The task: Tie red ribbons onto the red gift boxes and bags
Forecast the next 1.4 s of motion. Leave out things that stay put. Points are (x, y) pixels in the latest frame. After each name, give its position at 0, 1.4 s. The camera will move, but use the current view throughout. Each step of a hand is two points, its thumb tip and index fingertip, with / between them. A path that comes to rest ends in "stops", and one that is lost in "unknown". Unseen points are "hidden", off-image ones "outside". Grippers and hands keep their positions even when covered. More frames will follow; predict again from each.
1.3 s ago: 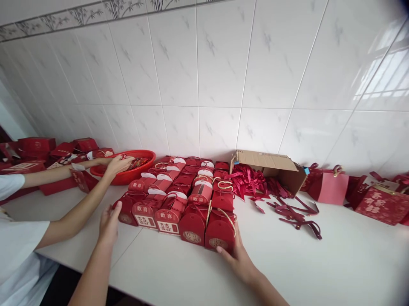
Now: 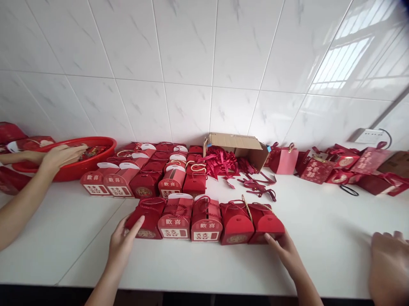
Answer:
left hand: (142, 217)/(138, 212) (118, 230)/(126, 226)
right hand: (266, 233)/(266, 222) (290, 231)/(276, 226)

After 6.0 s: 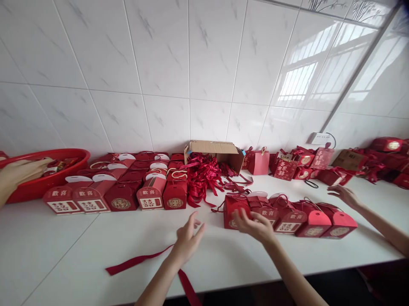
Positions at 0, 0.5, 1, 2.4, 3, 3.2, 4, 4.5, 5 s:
long red satin ribbon: (163, 252) (175, 248) (186, 256) (192, 251) (189, 279) stops
red gift box with gold emblem: (175, 193) (175, 193) (175, 193) (185, 200) (193, 244) stops
left hand: (203, 222)/(199, 214) (87, 262)/(90, 256) (169, 250)/(172, 245) (183, 205)/(185, 185) (191, 236)/(193, 209) (193, 238)/(200, 213) (190, 233)/(198, 233) (195, 228)/(201, 231) (192, 234)/(198, 236)
right hand: (245, 213)/(229, 218) (228, 223)/(219, 214) (258, 224)/(248, 218) (249, 240)/(247, 241) (214, 232)/(219, 233) (211, 233)/(217, 232) (203, 232)/(205, 223) (203, 232)/(203, 222) (199, 231)/(200, 225)

